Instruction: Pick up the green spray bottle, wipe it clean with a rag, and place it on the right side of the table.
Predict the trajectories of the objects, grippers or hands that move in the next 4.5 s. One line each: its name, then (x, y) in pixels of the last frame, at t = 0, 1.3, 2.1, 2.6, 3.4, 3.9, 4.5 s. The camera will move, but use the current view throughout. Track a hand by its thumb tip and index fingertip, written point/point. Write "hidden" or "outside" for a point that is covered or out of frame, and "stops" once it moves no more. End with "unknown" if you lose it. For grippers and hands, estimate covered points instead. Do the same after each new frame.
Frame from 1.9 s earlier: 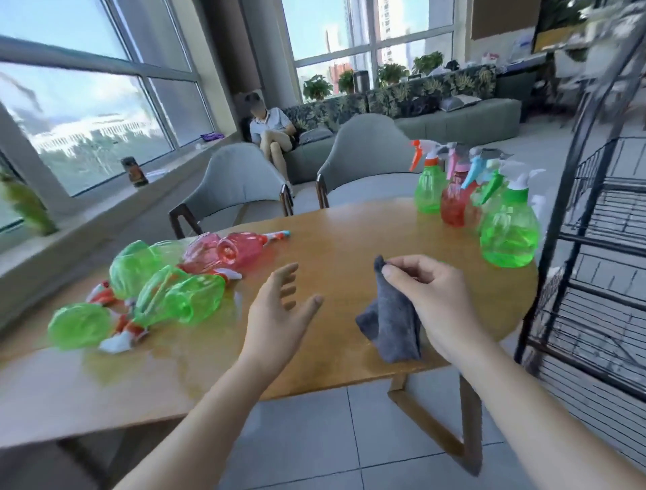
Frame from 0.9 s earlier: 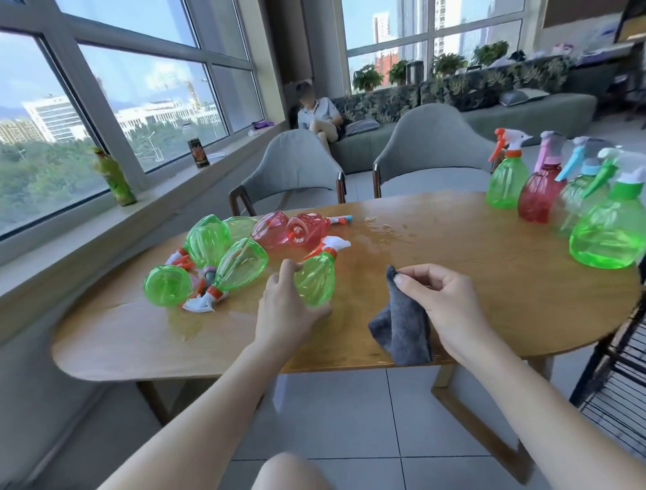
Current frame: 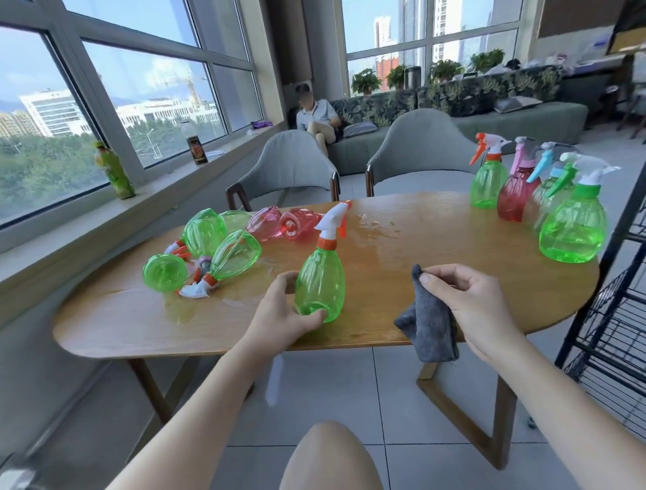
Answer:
green spray bottle with orange trigger: (322, 275) (417, 246) (390, 253) (374, 271) (356, 265) (360, 266) (427, 254)
dark gray rag: (430, 320) (459, 300) (472, 303) (470, 306) (460, 313) (459, 312) (467, 285)
left hand: (327, 316)/(303, 279) (436, 227)/(399, 226) (399, 276)/(371, 243) (377, 315)/(375, 251) (388, 294)/(331, 242) (387, 306)/(339, 238) (427, 290)/(416, 238)
right hand: (423, 277)/(423, 277) (459, 258)/(460, 259) (473, 261)/(474, 261) (465, 265)/(466, 266) (451, 274)/(451, 273) (451, 273)/(451, 271) (456, 254)/(455, 245)

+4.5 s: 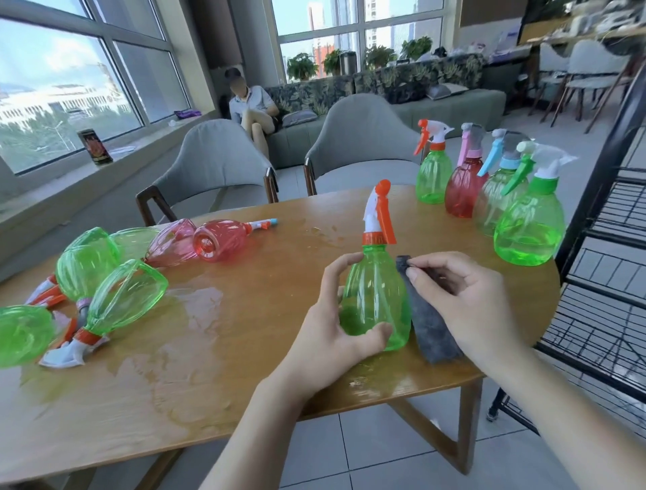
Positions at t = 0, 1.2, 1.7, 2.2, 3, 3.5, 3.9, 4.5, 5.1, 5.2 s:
green spray bottle with orange trigger: (376, 287) (373, 285) (365, 282) (375, 294) (364, 278) (368, 290) (367, 288) (367, 286) stops
dark gray rag: (428, 318) (404, 323) (381, 318) (419, 316) (373, 317) (404, 330) (408, 332) (403, 335) (376, 318) (383, 327)
left hand: (379, 328)/(360, 260) (371, 305)/(365, 258) (358, 297)/(356, 256) (367, 319)/(367, 264) (360, 284)/(362, 258) (366, 300)/(369, 271) (359, 303)/(374, 272) (361, 292)/(372, 267) (350, 289)/(356, 260) (358, 293)/(360, 264)
right hand: (411, 277)/(409, 267) (396, 318)/(390, 306) (385, 333)/(378, 323) (410, 281)/(402, 266) (375, 333)/(366, 323) (393, 292)/(388, 277) (401, 297)/(394, 278) (392, 301)/(386, 283) (380, 331)/(371, 316) (382, 315)/(375, 301)

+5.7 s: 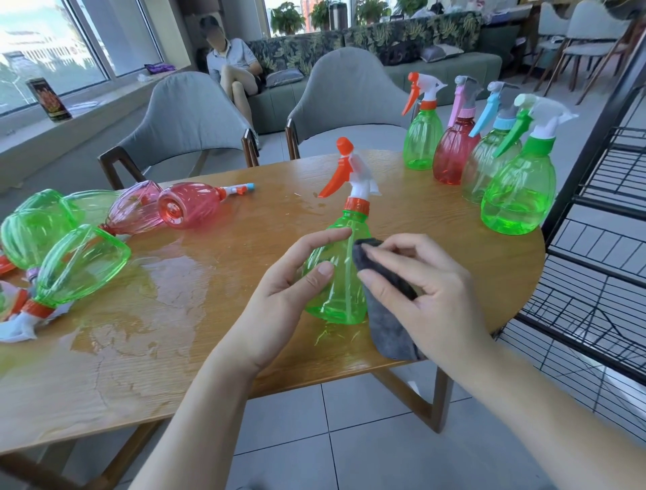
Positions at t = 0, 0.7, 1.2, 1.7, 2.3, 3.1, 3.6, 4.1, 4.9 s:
green spray bottle with orange trigger: (341, 257) (338, 249) (348, 262) (347, 257) (340, 255) (343, 260) (341, 259) (337, 251) (386, 262)
dark gray rag: (385, 308) (350, 287) (389, 292) (387, 303) (373, 304) (381, 297) (381, 302) (345, 291) (430, 294)
left hand: (333, 267)/(346, 237) (324, 253)/(337, 228) (329, 270)/(346, 243) (327, 267)/(355, 243) (312, 262)/(337, 235) (336, 277)/(342, 242) (330, 270)/(344, 236) (329, 255)/(340, 227) (368, 270)/(378, 238)
right hand: (372, 268)/(371, 243) (352, 306)/(342, 292) (379, 243)/(373, 228) (378, 255)/(373, 240) (356, 286)/(354, 272) (369, 245)/(367, 233) (373, 253)/(369, 237) (343, 303)/(336, 291) (416, 243)/(410, 222)

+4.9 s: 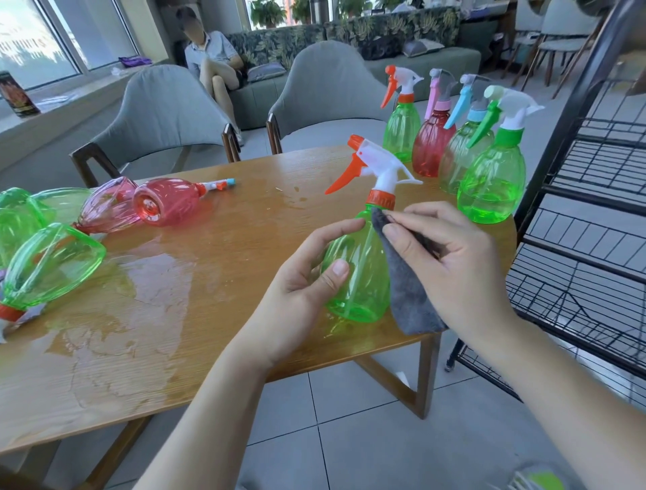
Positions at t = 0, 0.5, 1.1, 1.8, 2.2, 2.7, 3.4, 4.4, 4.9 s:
green spray bottle with orange trigger: (363, 253) (359, 247) (354, 243) (352, 249) (349, 242) (347, 245) (347, 250) (340, 252) (340, 249)
dark gray rag: (406, 282) (397, 305) (388, 308) (391, 290) (356, 281) (369, 301) (385, 294) (378, 293) (380, 301)
left hand: (346, 261)/(356, 229) (345, 253)/(359, 226) (346, 253)/(351, 221) (345, 258)/(352, 231) (346, 247)/(343, 221) (335, 245)/(339, 219) (332, 255)/(348, 229) (337, 267)/(338, 230) (336, 257)/(346, 226)
right hand: (392, 232)/(385, 212) (381, 264)/(375, 246) (372, 275)/(368, 260) (382, 241)/(379, 225) (351, 293)/(346, 283) (361, 279)/(357, 263) (377, 245)/(373, 228) (367, 243)/(364, 228) (371, 253)/(368, 236)

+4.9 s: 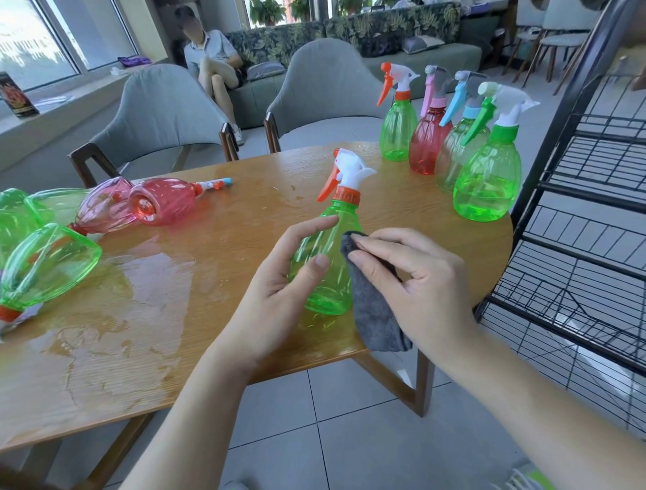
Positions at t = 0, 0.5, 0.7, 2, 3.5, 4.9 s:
green spray bottle with orange trigger: (331, 248) (320, 241) (316, 240) (324, 247) (324, 249) (322, 252)
dark gray rag: (372, 300) (349, 302) (328, 282) (366, 299) stops
left hand: (327, 256)/(338, 224) (322, 251)/(322, 216) (317, 246)/(317, 214) (310, 257)/(329, 227) (324, 263)/(324, 226) (309, 253)/(320, 227)
right hand: (363, 251)/(360, 235) (337, 290)/(331, 274) (326, 295)/(320, 284) (353, 255)/(349, 235) (357, 255)/(354, 239) (354, 253)/(348, 236)

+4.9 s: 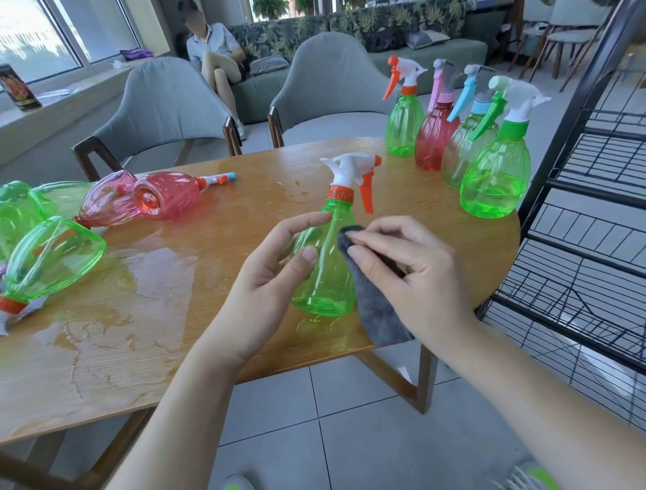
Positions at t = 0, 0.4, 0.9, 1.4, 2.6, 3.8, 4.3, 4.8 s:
green spray bottle with orange trigger: (328, 248) (330, 248) (312, 239) (331, 253) (319, 242) (323, 253) (318, 245) (312, 242)
dark gray rag: (374, 296) (373, 295) (337, 278) (375, 283) (331, 277) (366, 294) (349, 300) (337, 281)
left hand: (316, 248)/(326, 222) (317, 248)/(332, 225) (316, 240)/(306, 212) (327, 266)/(330, 229) (319, 243)/(319, 215) (306, 256)/(332, 228) (320, 252)/(315, 218) (302, 244)/(303, 215)
right hand: (361, 249)/(354, 231) (360, 249)/(354, 232) (341, 289)/(333, 276) (364, 230)/(360, 217) (331, 289)/(323, 279) (361, 245)/(357, 225) (338, 276)/(333, 262) (338, 292)/(329, 281)

